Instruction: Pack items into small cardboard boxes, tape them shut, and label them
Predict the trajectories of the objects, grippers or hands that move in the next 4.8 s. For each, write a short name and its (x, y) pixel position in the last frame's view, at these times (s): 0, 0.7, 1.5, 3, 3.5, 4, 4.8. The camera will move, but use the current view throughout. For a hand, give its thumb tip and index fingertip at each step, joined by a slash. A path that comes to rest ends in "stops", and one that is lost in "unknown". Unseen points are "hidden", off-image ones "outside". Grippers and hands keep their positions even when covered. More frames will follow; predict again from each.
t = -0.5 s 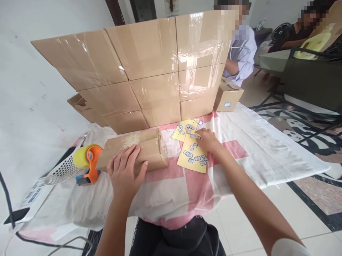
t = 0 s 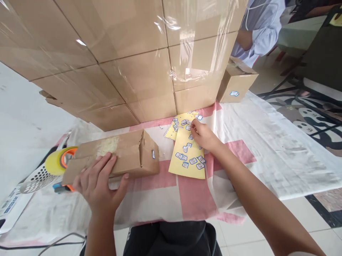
small taped cardboard box: (113, 158) (116, 161) (114, 160) (109, 166) (101, 167) (276, 119) (244, 95)
left hand: (126, 171)/(116, 157) (111, 181)/(114, 172) (110, 184)/(111, 173) (104, 191)/(113, 176) unknown
right hand: (192, 129)/(190, 129) (161, 162)/(158, 167) (154, 166)/(151, 150) (150, 189)/(150, 147) (135, 211)/(150, 150) (265, 140)/(330, 119) (216, 132)/(258, 111)

